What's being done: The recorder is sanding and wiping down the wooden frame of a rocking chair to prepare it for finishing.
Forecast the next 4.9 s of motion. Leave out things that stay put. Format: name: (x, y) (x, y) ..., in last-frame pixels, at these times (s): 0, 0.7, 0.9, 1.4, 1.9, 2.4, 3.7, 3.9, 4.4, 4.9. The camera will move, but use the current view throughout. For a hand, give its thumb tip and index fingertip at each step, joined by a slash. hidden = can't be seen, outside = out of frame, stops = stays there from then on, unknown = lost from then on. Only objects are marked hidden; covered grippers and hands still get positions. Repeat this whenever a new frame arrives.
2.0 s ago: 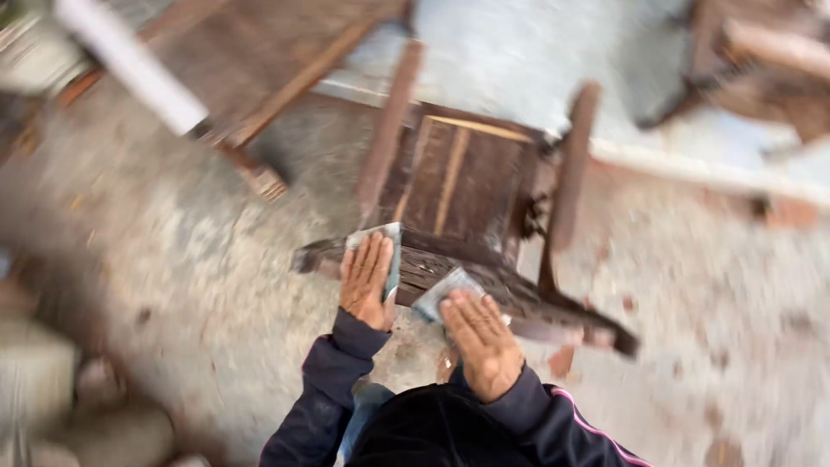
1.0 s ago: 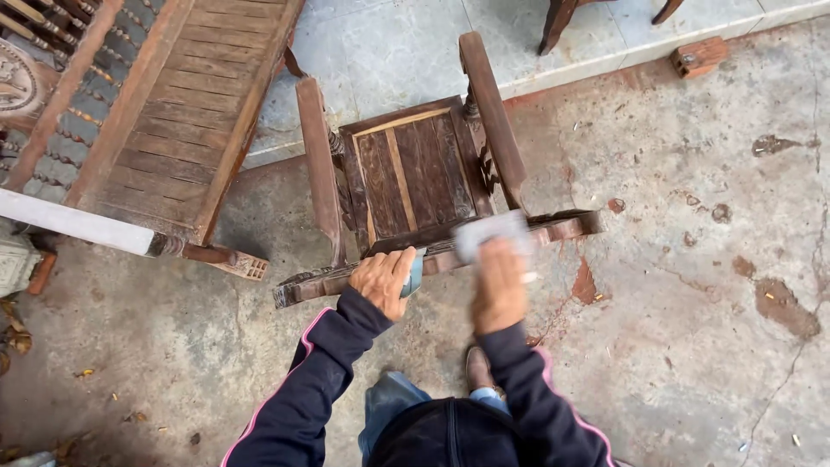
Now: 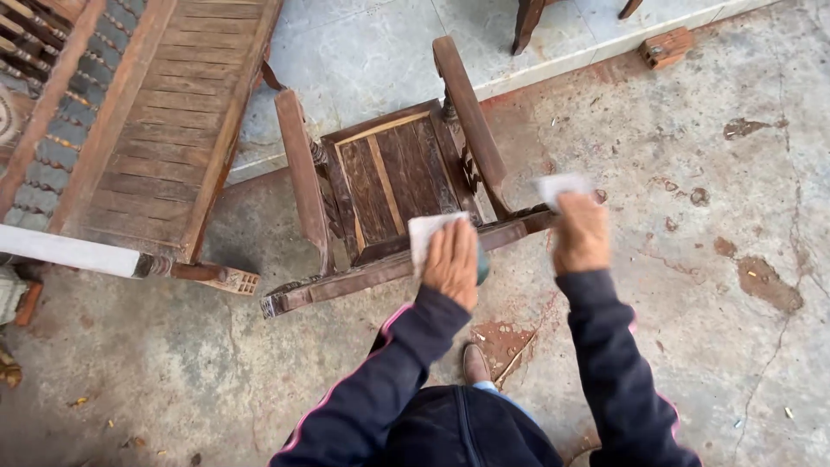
folded sandpaper sheet: (438, 240) (438, 235) (414, 250) (458, 216) (472, 226) (408, 248) (409, 249) (448, 230) (446, 243) (420, 240)
folded sandpaper sheet: (564, 192) (521, 181) (512, 184) (515, 182) (522, 190) stops
left hand: (463, 259)/(467, 222) (446, 269)/(466, 234) (431, 279)/(445, 244) (476, 250)/(481, 215) (490, 256)/(491, 223) (429, 271)/(425, 237) (440, 270)/(442, 238) (475, 257)/(474, 225) (477, 271)/(472, 237) (453, 266)/(447, 241)
right hand: (566, 215)/(567, 194) (535, 189)/(535, 180) (525, 187)/(528, 186) (526, 188)/(529, 187) (533, 202)/(538, 199) stops

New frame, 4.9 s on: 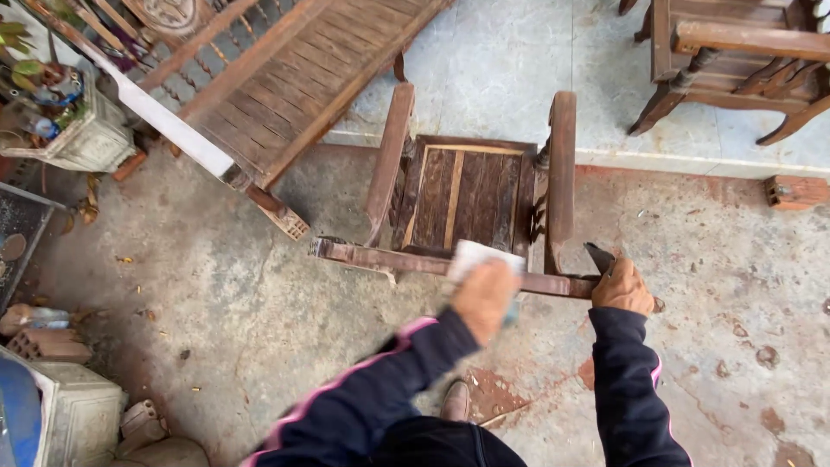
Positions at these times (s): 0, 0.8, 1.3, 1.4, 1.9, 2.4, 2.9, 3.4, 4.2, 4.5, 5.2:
folded sandpaper sheet: (485, 266) (379, 260) (399, 272) (396, 267) stops
folded sandpaper sheet: (600, 258) (609, 250) (486, 281) (481, 267) (471, 282) (493, 263) (466, 276) (496, 282) (466, 277) (550, 274) (525, 262)
left hand: (508, 302)/(511, 276) (390, 279)/(389, 250) (406, 269)/(402, 255) (404, 269)/(400, 254) (403, 263)/(401, 246) (405, 266)/(401, 244) (404, 264)/(401, 242) stops
right hand: (609, 267)/(616, 271) (615, 269)/(613, 258) (478, 310)/(468, 282) (473, 303)/(465, 274) (456, 300)/(457, 276) (473, 290)/(473, 265) (465, 293)/(463, 273) (472, 302)/(468, 277) (468, 308)/(462, 278) (521, 288)/(528, 271) (504, 280)/(505, 261)

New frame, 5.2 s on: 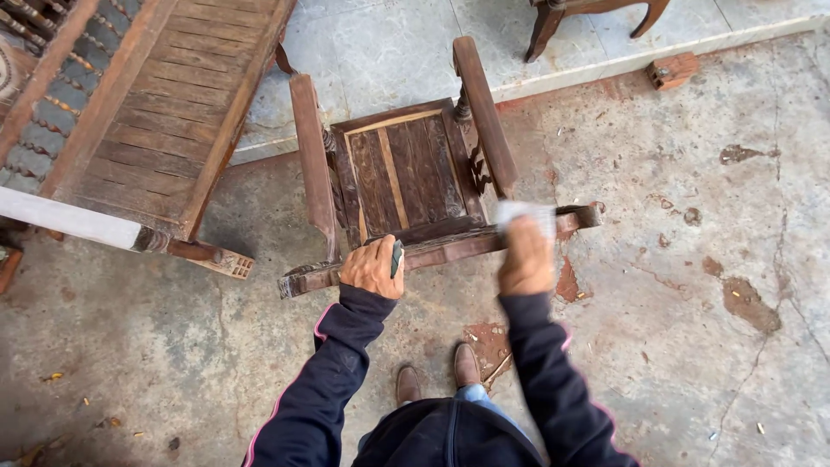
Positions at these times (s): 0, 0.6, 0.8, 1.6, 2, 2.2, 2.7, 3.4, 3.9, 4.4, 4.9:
folded sandpaper sheet: (396, 257) (395, 257) (392, 260) (401, 256) (412, 263) (353, 272) (324, 280) stops
folded sandpaper sheet: (525, 222) (536, 228) (491, 240) (497, 242) (495, 246) (492, 248) (401, 263) (413, 252) (413, 257) (441, 256) (420, 255)
left hand: (399, 260)/(389, 235) (397, 259)/(386, 236) (395, 259)/(385, 238) (438, 277)/(427, 247) (436, 292)/(429, 260) (381, 290)/(373, 270) (347, 286)/(333, 266) stops
right hand: (509, 244)/(505, 226) (511, 252)/(508, 232) (485, 269)/(479, 245) (482, 263)/(481, 242) (481, 269)/(478, 248) (483, 271)/(478, 252) (429, 292)/(398, 279) (446, 282)/(409, 276) (448, 285)/(407, 279) (468, 281)/(428, 278) (443, 284)/(411, 277)

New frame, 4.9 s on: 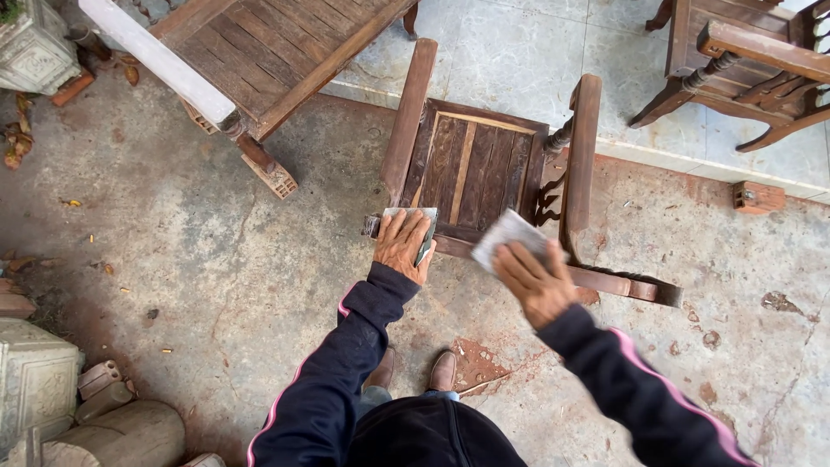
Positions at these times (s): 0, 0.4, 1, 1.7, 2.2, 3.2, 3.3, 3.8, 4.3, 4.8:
folded sandpaper sheet: (412, 227) (411, 227) (413, 229) (413, 228) (416, 225) (416, 227) (415, 227) (449, 241) stops
folded sandpaper sheet: (511, 243) (501, 240) (518, 248) (493, 243) (491, 241) (652, 261) (606, 252) (544, 261) (504, 241) (570, 271)
left hand: (430, 245)/(425, 219) (429, 245)/(425, 219) (429, 246)/(424, 219) (430, 244)/(426, 218) (432, 244)/(427, 217) (433, 244)/(428, 217) (439, 245)/(435, 220) (459, 243)/(458, 224) stops
right hand: (521, 278)/(496, 259) (515, 279)/(488, 255) (529, 289)/(499, 263) (493, 278)/(480, 249) (498, 283)/(480, 253) (616, 283)/(599, 254) (597, 290)/(584, 261) (527, 294)/(520, 262) (503, 276)/(492, 246) (542, 290)/(549, 268)

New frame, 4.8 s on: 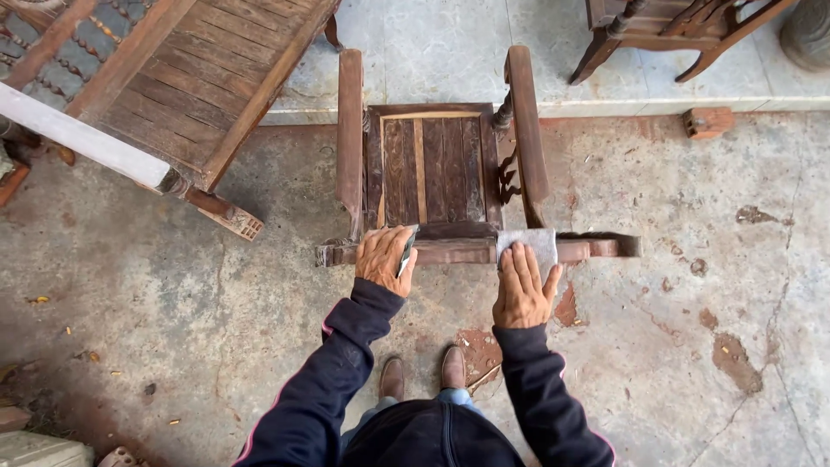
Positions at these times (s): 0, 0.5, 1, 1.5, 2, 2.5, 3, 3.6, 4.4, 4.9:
folded sandpaper sheet: (405, 246) (400, 238) (456, 260) (457, 271) (431, 253) stops
folded sandpaper sheet: (527, 250) (585, 244) (587, 246) (524, 262) (514, 258) (565, 248) (568, 225) (565, 245) (512, 252) (508, 235)
left hand: (413, 251)/(408, 228) (438, 261)/(430, 231) (484, 291)/(481, 254) (478, 296)/(478, 262) (460, 286)/(460, 249) (455, 276)/(454, 233) stops
right hand: (505, 275)/(507, 253) (566, 258)/(570, 239) (565, 261)/(573, 241) (508, 285)/(506, 263) (510, 285)/(505, 259) (546, 269)/(543, 244) (537, 251)/(542, 227) (556, 261)/(558, 240) (488, 272)/(496, 248) (487, 262)/(491, 239)

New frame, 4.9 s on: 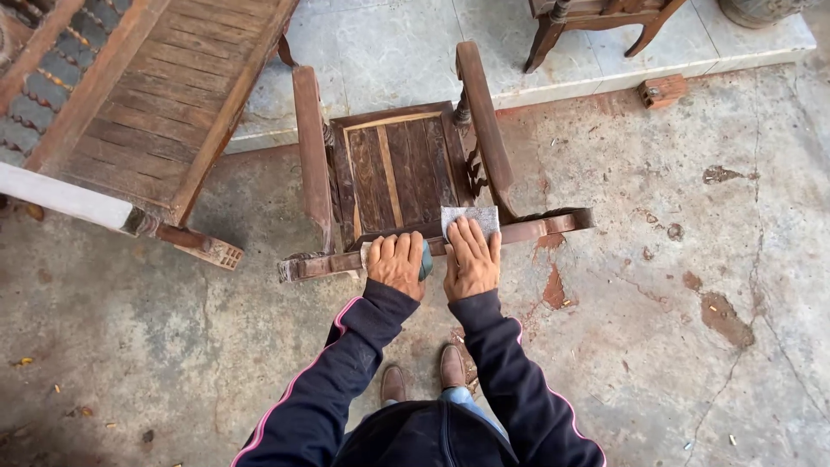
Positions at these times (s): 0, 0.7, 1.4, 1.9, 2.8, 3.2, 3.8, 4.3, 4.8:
folded sandpaper sheet: (398, 258) (397, 258) (397, 258) (396, 257) (461, 237) (470, 242) stops
folded sandpaper sheet: (469, 226) (488, 231) (529, 230) (542, 221) (539, 232) (551, 217) (551, 224) (549, 214) (554, 219)
left hand: (420, 274)/(418, 232) (418, 273)/(416, 233) (419, 271)/(416, 230) (418, 271)/(415, 230) (486, 265)/(489, 214) stops
right hand: (452, 254)/(454, 231) (468, 255)/(468, 234) (505, 251)/(501, 228) (517, 238)/(522, 220) (537, 254)/(538, 231) (539, 242)/(541, 220) stops

